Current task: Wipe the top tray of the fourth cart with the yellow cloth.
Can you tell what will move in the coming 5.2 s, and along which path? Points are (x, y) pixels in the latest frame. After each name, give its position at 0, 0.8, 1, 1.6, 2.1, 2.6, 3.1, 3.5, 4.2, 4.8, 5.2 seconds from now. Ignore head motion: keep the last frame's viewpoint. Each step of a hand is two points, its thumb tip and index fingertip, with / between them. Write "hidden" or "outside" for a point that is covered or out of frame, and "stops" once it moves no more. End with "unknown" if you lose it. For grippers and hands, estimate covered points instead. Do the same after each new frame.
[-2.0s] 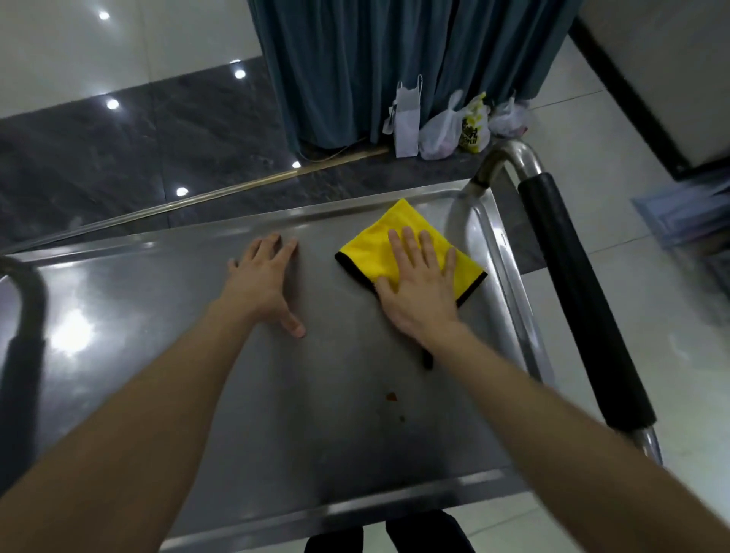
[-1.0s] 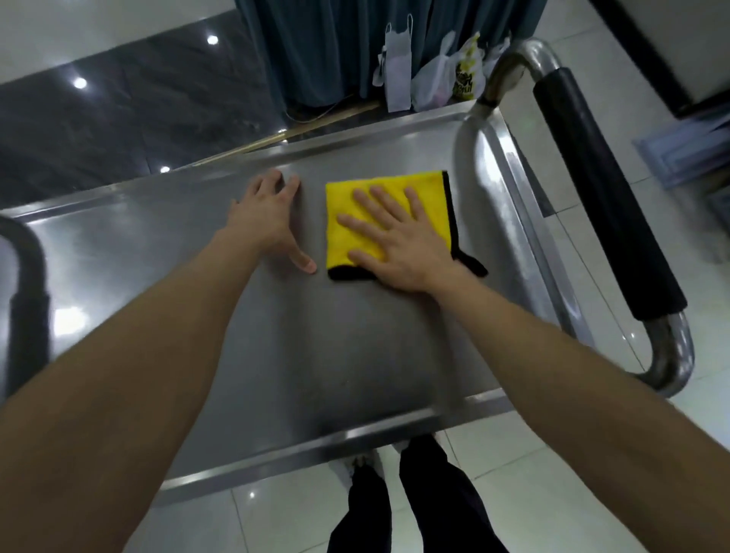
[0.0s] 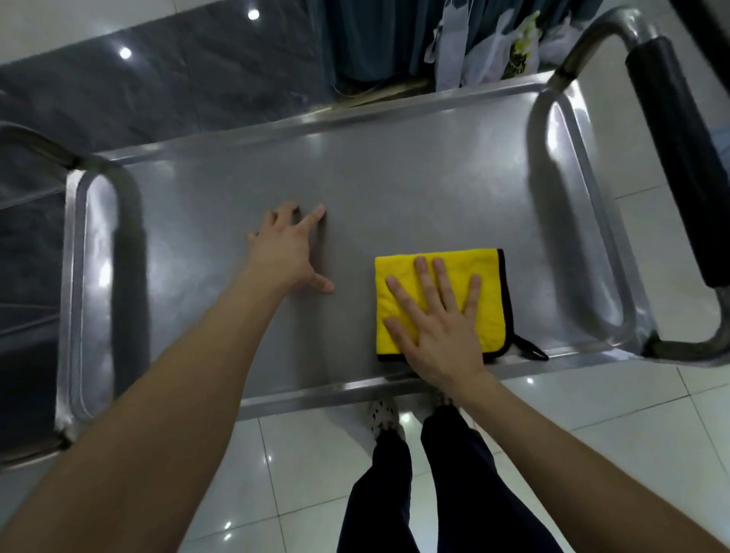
yellow cloth with black trim: (443, 304) (399, 241) (390, 141) (509, 308) (526, 251) (561, 205) (529, 96) (568, 301) (477, 295) (326, 292) (297, 300)
left hand: (340, 290)/(321, 201) (342, 279)/(322, 189) (340, 275)/(322, 189) (350, 283)/(332, 197) (440, 271)/(446, 164) (444, 250)/(450, 148) (445, 244)/(451, 144) (444, 242)/(449, 143) (288, 298)/(262, 253) (217, 305)/(211, 249) (163, 338)/(123, 262)
right hand: (392, 318)/(397, 276) (356, 255)/(354, 221) (345, 147)/(351, 120) (471, 325)/(483, 279) (484, 260)/(501, 219) (524, 220)/(538, 181) (490, 108)/(501, 75) (524, 325)/(535, 279) (427, 325)/(446, 268) (283, 325)/(291, 272) (254, 330)/(270, 273)

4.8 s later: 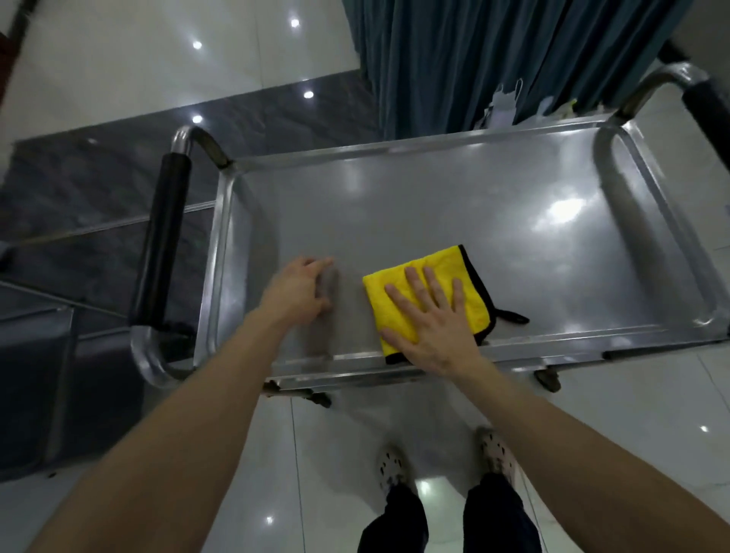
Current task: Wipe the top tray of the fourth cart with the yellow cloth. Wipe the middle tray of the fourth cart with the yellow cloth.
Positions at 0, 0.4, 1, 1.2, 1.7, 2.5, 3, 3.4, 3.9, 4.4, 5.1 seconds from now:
yellow cloth with black trim: (428, 302) (401, 307) (298, 198) (310, 255) (348, 353) (389, 466) (346, 529) (336, 508) (338, 433) (336, 398) (307, 336)
left hand: (331, 306)/(329, 259) (277, 333)/(251, 265) (276, 334)/(247, 271) (277, 333)/(249, 270) (281, 338)/(245, 288) (322, 526)/(310, 504) (335, 539)/(326, 525) (329, 514)/(324, 501) (315, 413)/(300, 400) (284, 428)/(255, 425) (265, 398)/(270, 419)
right hand: (387, 329)/(396, 283) (359, 332)/(377, 283) (263, 214)/(275, 192) (278, 278)/(282, 252) (338, 398)/(314, 361) (392, 475)/(393, 447) (344, 541)/(351, 514) (372, 504)/(389, 468) (362, 405)/(369, 395) (311, 416)/(313, 383) (282, 349)/(284, 322)

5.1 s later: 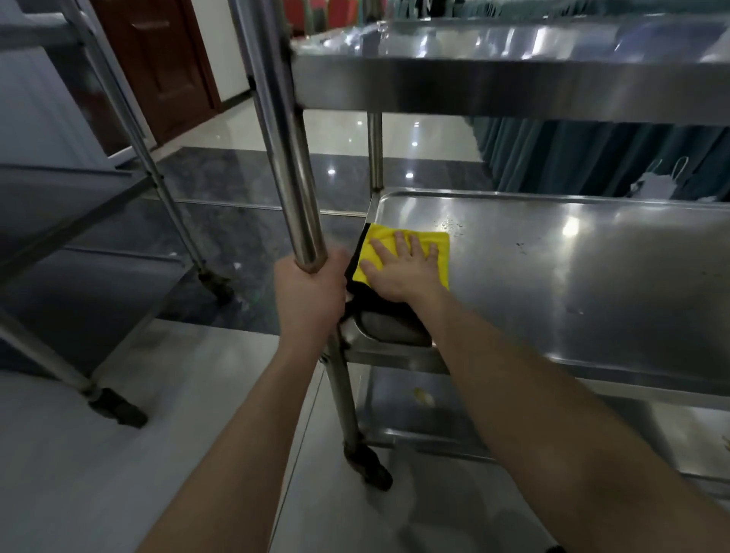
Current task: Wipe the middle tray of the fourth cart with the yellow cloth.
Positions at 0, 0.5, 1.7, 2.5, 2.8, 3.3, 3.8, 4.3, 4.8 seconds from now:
yellow cloth with black trim: (401, 265) (403, 287) (475, 296) (556, 315) (589, 305) (627, 296) (663, 309) (651, 306) (722, 312)
left hand: (338, 251)/(334, 280) (336, 252)/(325, 276) (333, 246)/(332, 269) (485, 287)/(459, 270) (498, 296)/(460, 271) (499, 294)/(463, 267) (475, 277)/(437, 255) (600, 283)/(563, 259) (607, 292)/(570, 265)
right hand: (363, 261)/(376, 238) (364, 283)/(372, 256) (447, 299)/(445, 270) (527, 318)/(521, 281) (543, 296)/(553, 267) (588, 283)/(598, 258) (631, 306)/(625, 273) (608, 298)/(609, 267) (667, 298)/(676, 272)

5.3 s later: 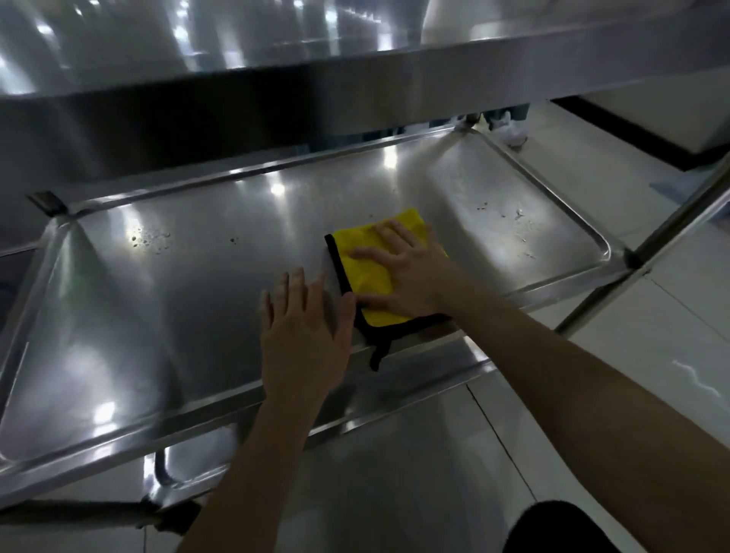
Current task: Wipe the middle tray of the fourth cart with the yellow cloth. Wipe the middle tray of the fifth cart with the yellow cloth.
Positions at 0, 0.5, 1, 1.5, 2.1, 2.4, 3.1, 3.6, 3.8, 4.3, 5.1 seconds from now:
yellow cloth with black trim: (388, 274) (399, 267) (480, 253) (473, 249) (501, 217) (515, 251) (511, 271) (532, 283) (599, 321) hidden hidden
left hand: (347, 300)/(316, 279) (363, 272)/(322, 253) (439, 251)/(403, 233) (442, 251)/(392, 235) (436, 249)/(390, 233) (438, 252)/(391, 235) (444, 248)/(399, 231) (446, 260)/(422, 248) (470, 312)/(458, 271) unknown
right hand: (355, 294)/(353, 247) (378, 277)/(365, 242) (445, 267)/(438, 232) (447, 264)/(434, 230) (490, 221)/(481, 192) (490, 264)/(478, 229) (478, 276)/(471, 243) (516, 271)/(521, 283) (627, 277)/(615, 336) unknown

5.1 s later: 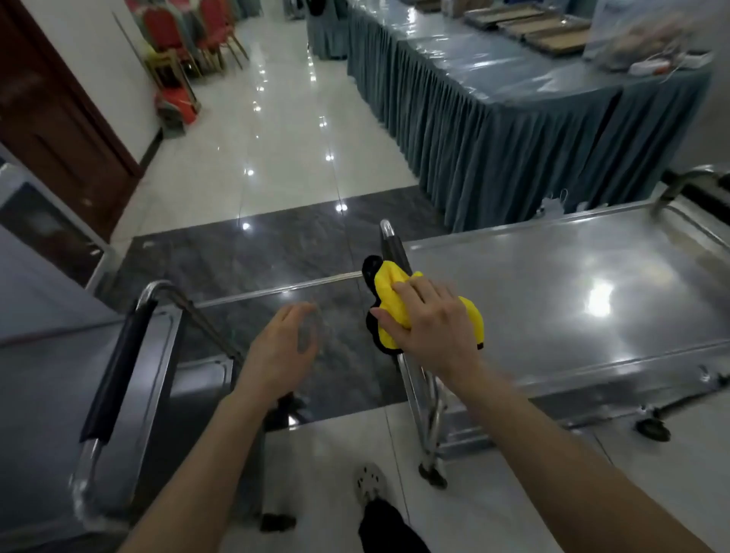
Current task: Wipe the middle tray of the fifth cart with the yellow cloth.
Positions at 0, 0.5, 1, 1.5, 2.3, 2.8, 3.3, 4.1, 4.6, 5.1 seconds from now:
yellow cloth with black trim: (413, 308) (422, 197) (455, 180) (497, 171) (502, 197) (535, 237) (564, 284) (577, 283) (631, 341) (610, 328)
left hand: (316, 337)/(316, 310) (338, 197)/(345, 180) (414, 154)/(428, 147) (485, 143)/(505, 140) (551, 184)/(564, 195) (577, 240)/(587, 252) (591, 274)/(592, 275) (632, 258)/(626, 264) (635, 271)/(628, 272) (634, 271)/(628, 271)
right hand: (380, 305)/(403, 292) (400, 191)/(418, 186) (446, 167)/(463, 170) (498, 157)/(508, 168) (518, 192)/(514, 203) (554, 234)/(550, 246) (576, 280)/(581, 291) (596, 278)/(606, 292) (648, 329)/(661, 350) (622, 319)/(640, 335)

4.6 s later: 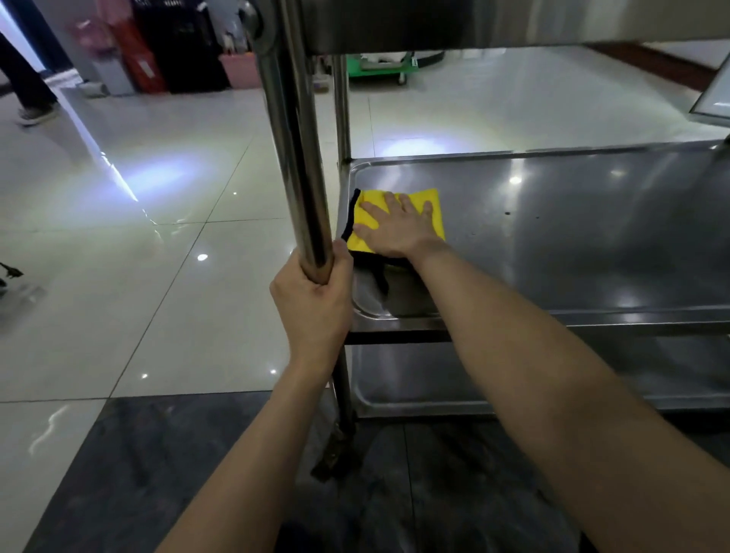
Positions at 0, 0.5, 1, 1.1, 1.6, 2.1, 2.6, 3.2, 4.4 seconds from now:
yellow cloth with black trim: (395, 223) (414, 244) (441, 268) (467, 236) (435, 288) (399, 203) (432, 280) (512, 262) (602, 277)
left hand: (336, 242)/(321, 281) (335, 244)/(318, 283) (344, 232)/(330, 281) (343, 232)/(335, 278) (340, 236)/(334, 277) (338, 233)/(331, 276) (325, 229)/(314, 274) (428, 230)/(397, 225) (452, 238)/(419, 240)
right hand: (357, 226)/(367, 203) (381, 251)/(378, 222) (426, 281)/(411, 251) (442, 243)/(438, 215) (418, 302)/(401, 269) (362, 207)/(368, 187) (425, 296)/(398, 271) (487, 252)/(475, 256) (578, 292)/(550, 261)

